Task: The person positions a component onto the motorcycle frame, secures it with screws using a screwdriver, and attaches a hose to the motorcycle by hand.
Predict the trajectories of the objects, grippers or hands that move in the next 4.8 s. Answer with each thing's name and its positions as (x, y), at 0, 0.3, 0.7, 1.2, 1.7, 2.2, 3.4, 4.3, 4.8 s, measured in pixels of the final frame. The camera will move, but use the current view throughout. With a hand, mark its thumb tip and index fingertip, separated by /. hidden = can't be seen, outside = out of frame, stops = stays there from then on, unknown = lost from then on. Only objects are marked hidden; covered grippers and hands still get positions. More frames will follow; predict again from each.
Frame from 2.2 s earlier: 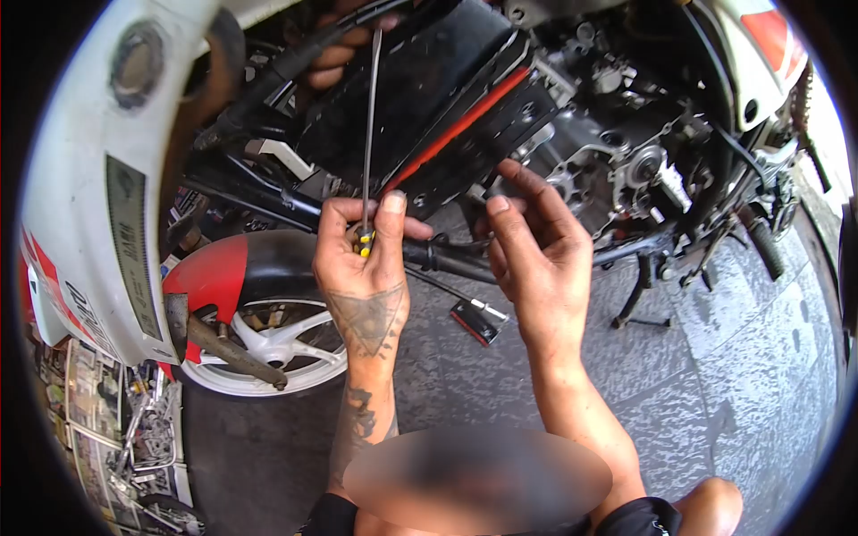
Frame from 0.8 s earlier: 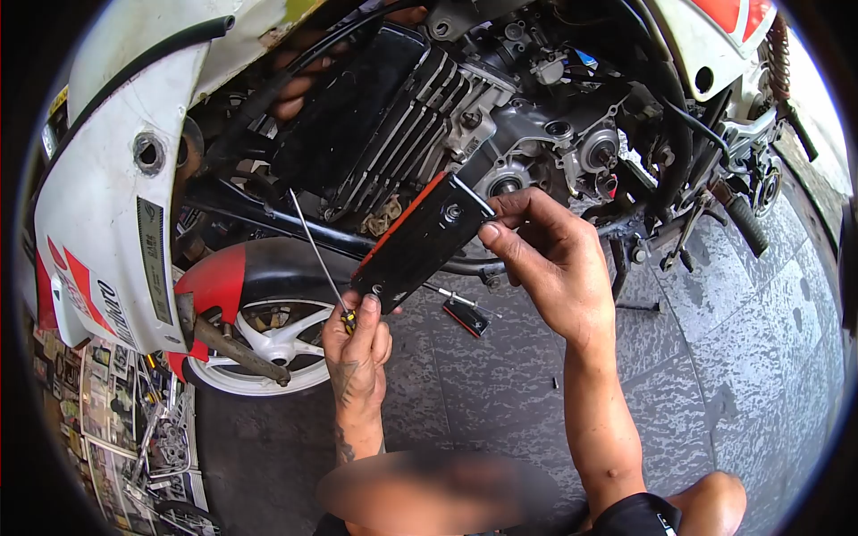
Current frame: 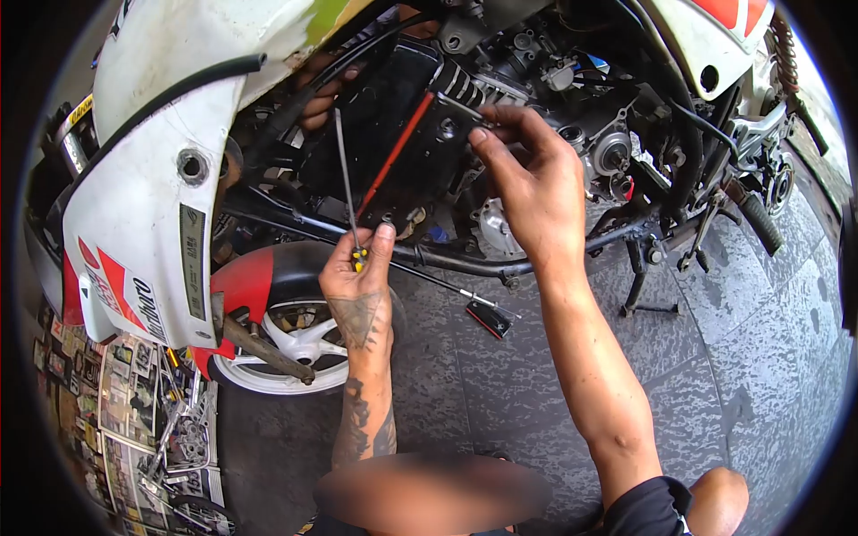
black side cover with red stripe: (417, 167) (419, 163) (425, 157) (429, 156) (425, 154) (419, 155) (421, 167) (397, 207) (394, 208)
yellow-handled screwdriver: (357, 247) (358, 245) (359, 241) (362, 243) (360, 241) (360, 243) (367, 249) (349, 231) (342, 233)
left hand: (384, 226)/(385, 236) (381, 223)/(381, 228) (391, 214)/(382, 227) (383, 217)/(376, 227) (384, 216)/(378, 227) (381, 214)/(383, 227) (389, 225)/(381, 224) (381, 206)/(367, 215) (377, 210)/(369, 217)
right hand: (482, 139)/(487, 123) (481, 137)/(489, 124) (486, 126)/(497, 116) (498, 130)/(509, 119) (494, 117)/(506, 113) (478, 117)/(491, 111) (477, 127)/(490, 122) (463, 123)/(474, 124) (456, 128)/(470, 126)

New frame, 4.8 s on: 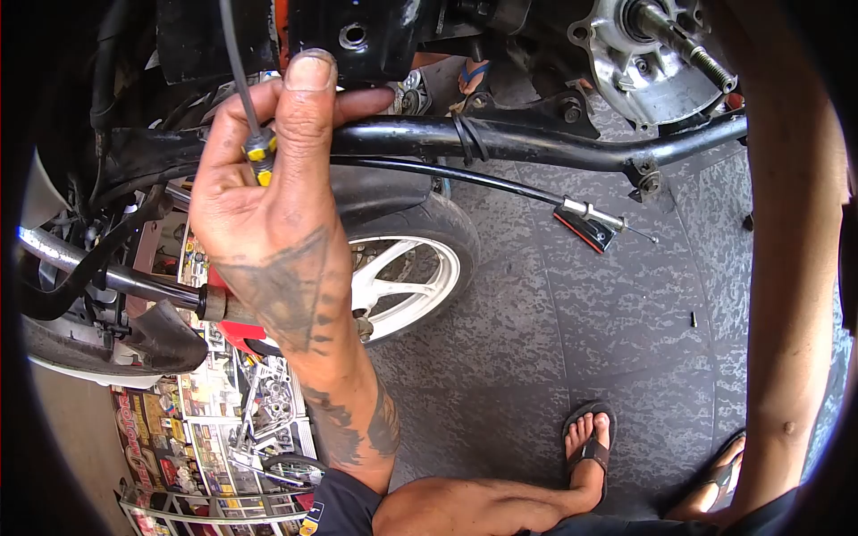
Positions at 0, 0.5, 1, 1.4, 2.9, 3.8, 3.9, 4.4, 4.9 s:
black side cover with red stripe: (351, 29) outside outside outside outside stops
yellow-handled screwdriver: (256, 138) (280, 142) (267, 138) (263, 135) (273, 138) (277, 131) (278, 130) (276, 129) (287, 127)
left hand: (316, 54)/(323, 84) (316, 59)/(362, 98) (309, 54)/(388, 113) (297, 46)/(381, 114) (304, 38)/(380, 106) (309, 33)/(381, 102) (308, 29)/(381, 98) (307, 31)/(385, 102) (316, 31)/(381, 97)

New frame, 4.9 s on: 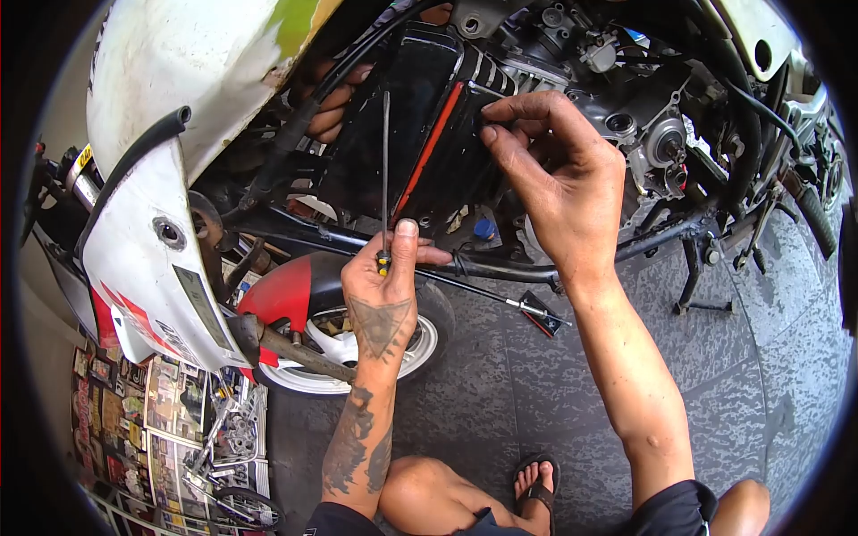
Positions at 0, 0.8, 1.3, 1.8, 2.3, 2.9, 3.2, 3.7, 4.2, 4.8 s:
black side cover with red stripe: (448, 158) (450, 158) (454, 166) (474, 149) (470, 152) (457, 170) (456, 167) (458, 155) (480, 190) (472, 223)
yellow-handled screwdriver: (385, 251) (385, 252) (385, 252) (389, 250) (370, 218) (794, 168) (735, 120) (628, 130) (639, 205) (638, 10)
small metal screw: (484, 122) (483, 116) (485, 129) (501, 125) (500, 125) (492, 131) (487, 131) (496, 117) (538, 172) (534, 213)
left hand: (410, 217)/(425, 243) (411, 218)/(425, 241) (410, 219)/(423, 240) (409, 234)/(411, 238) (419, 243)/(414, 246) (405, 220)/(426, 244) (398, 218)/(427, 237) (398, 218)/(432, 230) (383, 216)/(435, 226) (376, 243)/(427, 252)
right hand: (497, 133)/(497, 112) (492, 130)/(509, 124) (513, 139)/(534, 112) (395, 233)/(406, 206) (375, 258)/(379, 251) (735, 182)/(705, 118) (688, 76)/(639, 75) (570, 91)/(558, 79) (590, 143)/(581, 91) outside/(568, 29)

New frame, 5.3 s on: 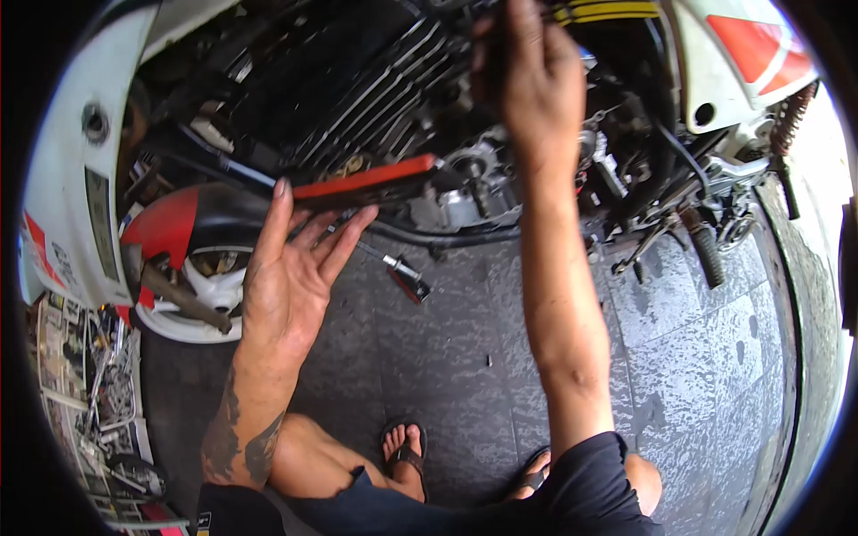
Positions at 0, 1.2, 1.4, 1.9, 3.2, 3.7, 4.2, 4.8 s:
black side cover with red stripe: (375, 185) (363, 171) (360, 156) (365, 165) (356, 149) (361, 132) (360, 134) (349, 136)
yellow-handled screwdriver: (563, 13) (450, 44) (455, 42) (548, 0) (535, 6) stops
small metal screw: (430, 194) (398, 169) (397, 145) (407, 160) (390, 151) (402, 123) hidden hidden
left hand: (279, 180)/(319, 201) (281, 189)/(349, 194) (284, 180)/(344, 181) (284, 182)/(347, 190) (267, 170)/(336, 181) (270, 165)/(331, 177) (281, 153)/(344, 170) (277, 157)/(336, 150)
right hand: (515, 0)/(479, 35) outside/(475, 26) outside/(468, 32) outside/(491, 18) (411, 177)/(432, 144) (404, 134)/(424, 114) (402, 135)/(429, 110) (392, 140)/(414, 119)

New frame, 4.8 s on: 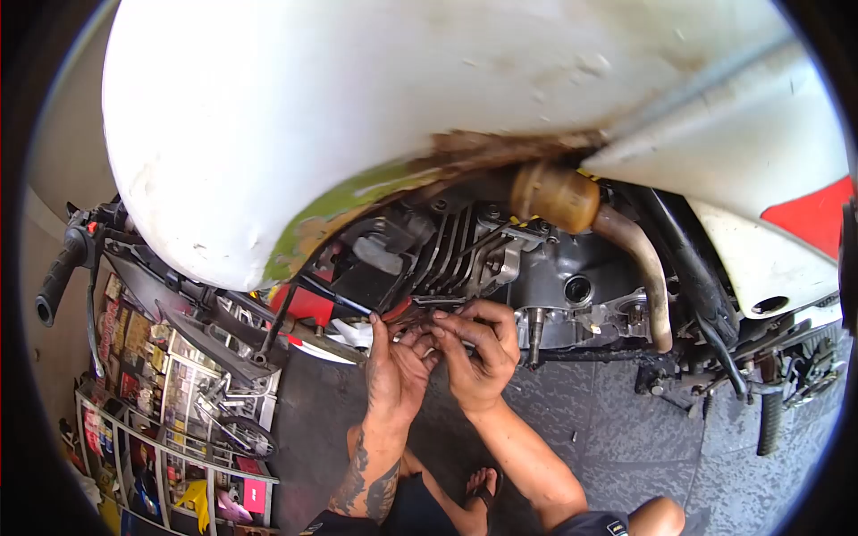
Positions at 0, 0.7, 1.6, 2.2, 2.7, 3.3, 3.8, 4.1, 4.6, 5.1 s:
black side cover with red stripe: (410, 314) (416, 339) (425, 316) (418, 312) (413, 307) (415, 303) (415, 299) (410, 298) (425, 293) (429, 292)
left hand: (367, 318)/(413, 307) (373, 319)/(420, 317) (381, 315)/(420, 312) (393, 329)/(409, 326) (390, 324)/(408, 320) (393, 313)/(405, 316) (395, 311)/(408, 314) (393, 311)/(403, 325) (413, 306)/(438, 311) (418, 302)/(446, 299)
right hand: (434, 327)/(444, 318) (445, 348)/(460, 328) (452, 321)/(464, 297) (448, 317)/(466, 293) (440, 314)/(460, 292) (443, 309)/(452, 296) (440, 312)/(446, 296) (434, 312)/(444, 296) (441, 312)/(449, 297) (447, 316)/(451, 299)

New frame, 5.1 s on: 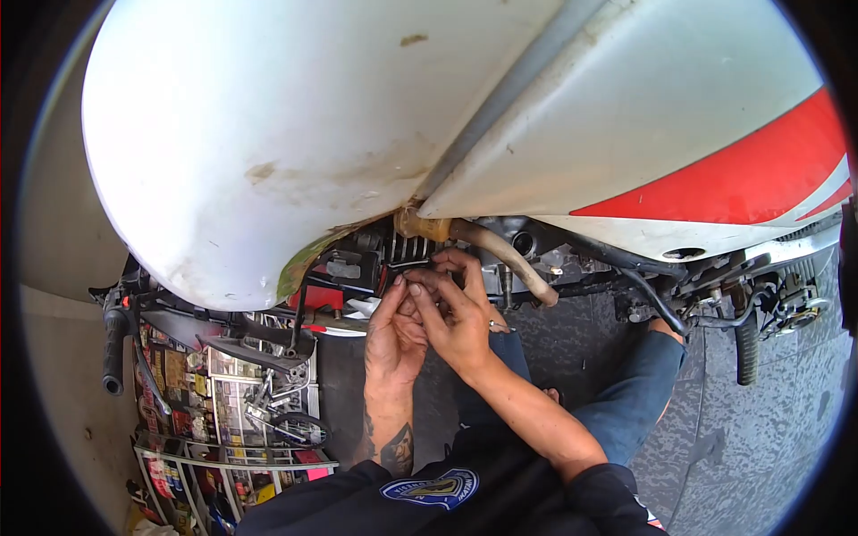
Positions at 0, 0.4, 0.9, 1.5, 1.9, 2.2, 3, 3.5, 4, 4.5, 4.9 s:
right hand: (419, 288)/(418, 275) (450, 239)/(454, 227) (440, 238)/(440, 238) (428, 243)/(430, 231) (430, 248)/(430, 234) (429, 248)/(432, 236) (427, 244)/(429, 230) (425, 253)/(424, 235) (418, 254)/(414, 225) (429, 251)/(427, 241) (431, 253)/(429, 240)

